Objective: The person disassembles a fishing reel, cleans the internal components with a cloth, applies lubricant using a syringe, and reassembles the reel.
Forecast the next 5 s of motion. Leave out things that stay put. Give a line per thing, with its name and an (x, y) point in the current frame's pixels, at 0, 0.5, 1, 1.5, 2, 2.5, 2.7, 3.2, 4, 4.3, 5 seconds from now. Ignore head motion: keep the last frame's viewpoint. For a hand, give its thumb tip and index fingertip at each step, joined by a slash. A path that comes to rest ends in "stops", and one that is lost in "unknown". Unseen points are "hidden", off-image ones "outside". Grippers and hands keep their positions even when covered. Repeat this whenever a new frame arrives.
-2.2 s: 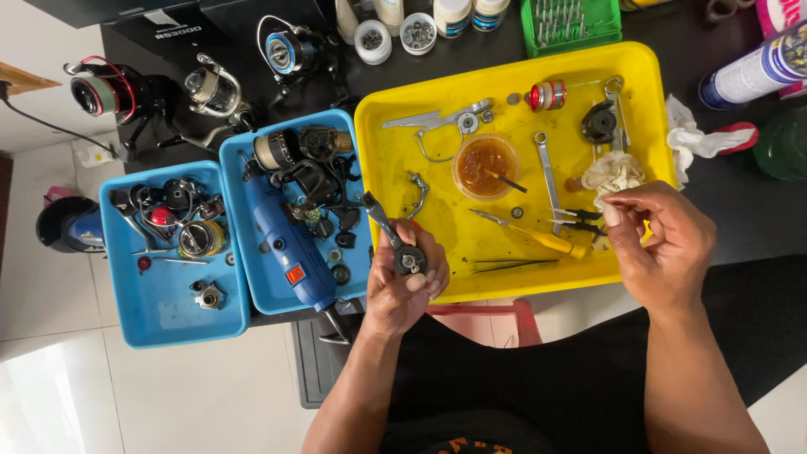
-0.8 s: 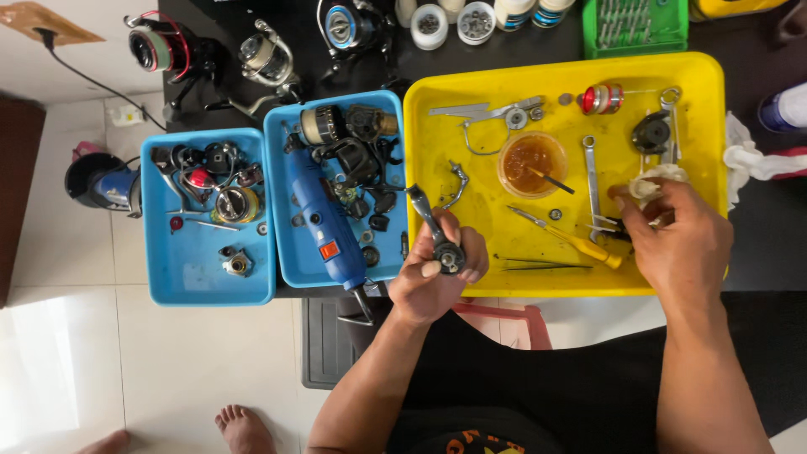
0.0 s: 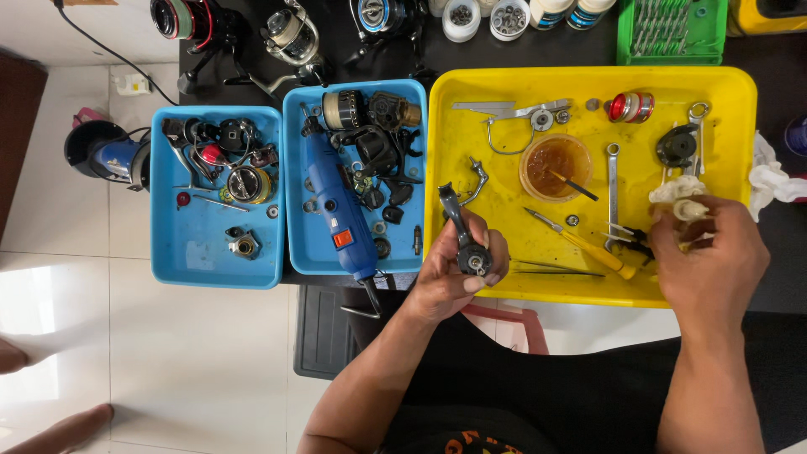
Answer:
small oil squeeze bottle: (688, 217) (570, 289) (534, 304) (531, 294) (524, 288) (521, 288) (521, 288) (521, 291) stops
right hand: (665, 216)/(693, 207) (557, 305)/(563, 287) (524, 318)/(535, 289) (527, 310)/(542, 285) (524, 308)/(539, 284) (522, 306)/(540, 287) (521, 306)/(539, 286) (521, 311)/(536, 291) (519, 306)/(535, 292) (518, 308)/(537, 297) (520, 310)/(531, 290)

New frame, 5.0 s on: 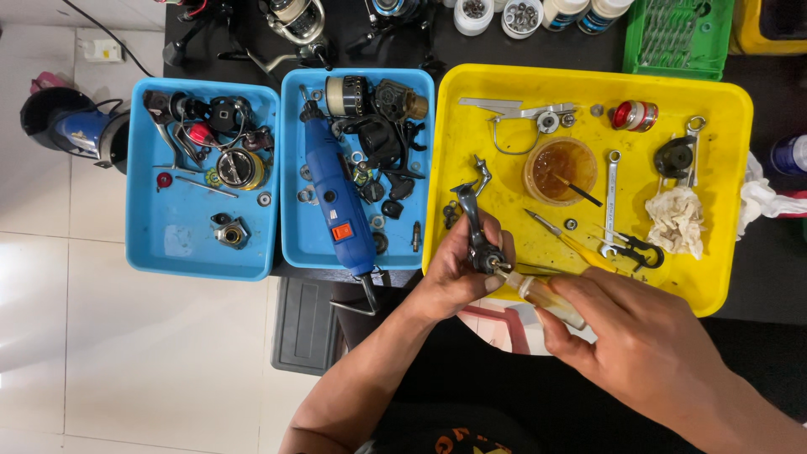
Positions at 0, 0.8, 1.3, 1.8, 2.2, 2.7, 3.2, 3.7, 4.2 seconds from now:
dark fishing reel body: (482, 250) (498, 276) (502, 279) (504, 283) (504, 283) (503, 280) (498, 279) (505, 273) (514, 269)
small oil squeeze bottle: (547, 299) (583, 306) (577, 313) (576, 313) (574, 312) (570, 310) (610, 309) (761, 233) (653, 196)
left hand: (501, 281)/(494, 248) (510, 310)/(509, 277) (511, 309)/(515, 281) (505, 313)/(516, 282) (505, 313)/(514, 284) (505, 312)/(515, 282) (513, 310)/(508, 280) (519, 306)/(515, 273) (530, 303)/(525, 268)
right hand: (538, 312)/(550, 292) (586, 329)/(585, 291) (574, 334)/(580, 304) (573, 335)/(577, 301) (578, 336)/(576, 302) (575, 337)/(574, 300) (609, 330)/(604, 298) (737, 264)/(749, 236) (637, 201)/(651, 182)

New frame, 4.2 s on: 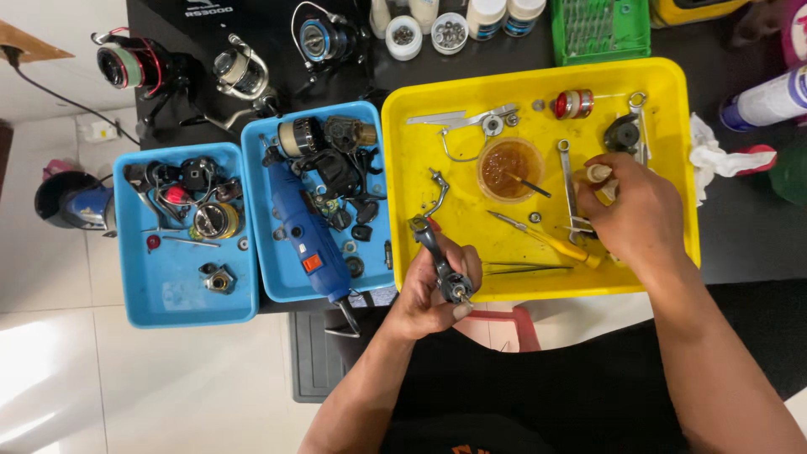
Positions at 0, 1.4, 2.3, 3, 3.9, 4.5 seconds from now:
dark fishing reel body: (450, 277) (460, 270) (462, 272) stops
small oil squeeze bottle: (601, 179) (571, 179) stops
left hand: (470, 307)/(459, 275) (481, 293)/(469, 263) (479, 299)/(471, 263) (479, 302)/(473, 266) (480, 300)/(472, 264) (484, 295)/(474, 261)
right hand: (586, 187)/(594, 167) (488, 291)/(491, 281) (499, 282)/(508, 289) (489, 286)/(498, 282) (501, 289)/(515, 294) (495, 282)/(506, 282)

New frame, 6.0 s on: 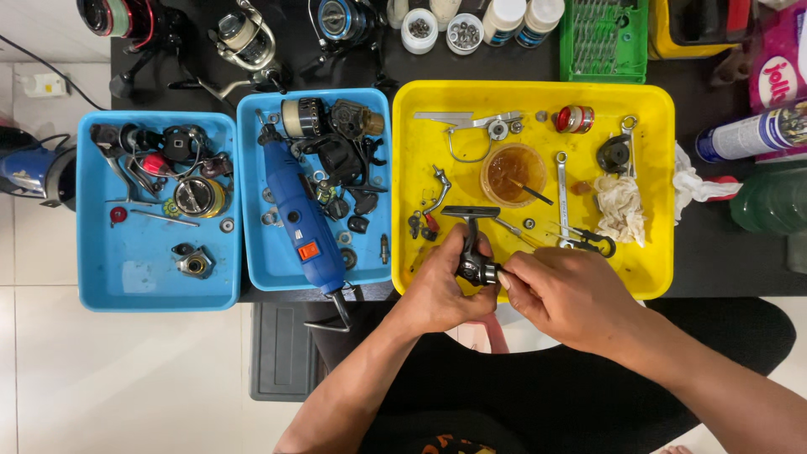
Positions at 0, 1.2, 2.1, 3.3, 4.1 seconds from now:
dark fishing reel body: (474, 264) (474, 264) (474, 263) (476, 261) (563, 263)
left hand: (492, 291)/(487, 255) (491, 289)/(486, 255) (494, 290)/(487, 255) (499, 286)/(491, 256) (580, 300)/(567, 256)
right hand: (505, 279)/(517, 281) (502, 278)/(509, 277) (501, 278)/(509, 273) (517, 272)/(538, 291) (594, 293)/(599, 270)

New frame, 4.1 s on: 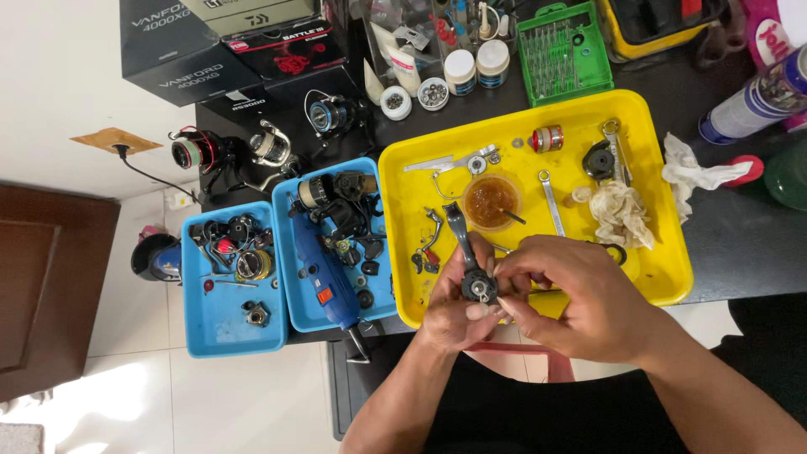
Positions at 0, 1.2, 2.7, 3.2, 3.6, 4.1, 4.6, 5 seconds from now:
dark fishing reel body: (475, 279) (460, 274) (371, 260) (363, 273) (367, 274) (377, 274) (364, 275) (362, 282)
left hand: (488, 309)/(485, 272) (479, 302)/(470, 270) (340, 256)/(376, 253) (337, 262)/(372, 264) (337, 265)/(375, 267) (354, 261)/(384, 268) (339, 265)/(372, 268) (341, 272)/(368, 276)
right hand: (499, 301)/(500, 281) (490, 287)/(490, 275) (474, 280)/(476, 271) (441, 304)/(438, 284) (431, 297)/(435, 297) (601, 236)/(601, 213) (437, 303)/(437, 295) (438, 303)/(433, 295)

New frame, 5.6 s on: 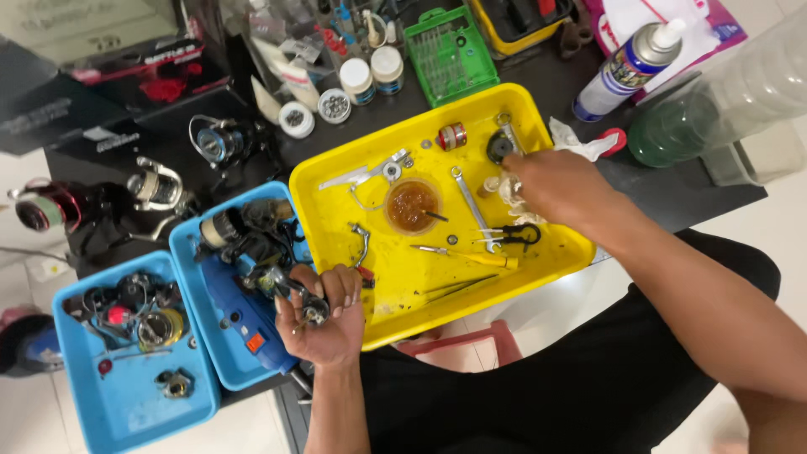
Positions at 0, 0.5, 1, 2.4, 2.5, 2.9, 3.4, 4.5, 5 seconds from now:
dark fishing reel body: (309, 305) (311, 303) (388, 277) (408, 282) (409, 282) (398, 280) (403, 277) (402, 280) (332, 302)
crumpled stained cloth: (514, 195) (530, 204) (458, 295) (439, 288) (439, 288) (428, 283) (436, 281) (439, 279) (358, 284)
left hand: (277, 300)/(315, 299) (286, 295)/(322, 293) (418, 290)/(407, 280) (434, 281)/(424, 294) (423, 279)/(419, 289) (407, 277)/(413, 279) (414, 279)/(417, 280) (419, 283)/(424, 283) (337, 294)/(339, 287)
right hand: (523, 189)/(512, 175) (544, 195)/(550, 186) (465, 277)/(467, 264) (456, 276)/(444, 273) (451, 273)/(446, 276) (448, 295)/(436, 275) (456, 295)/(445, 284) (460, 280)/(459, 274) (444, 267)/(438, 264)

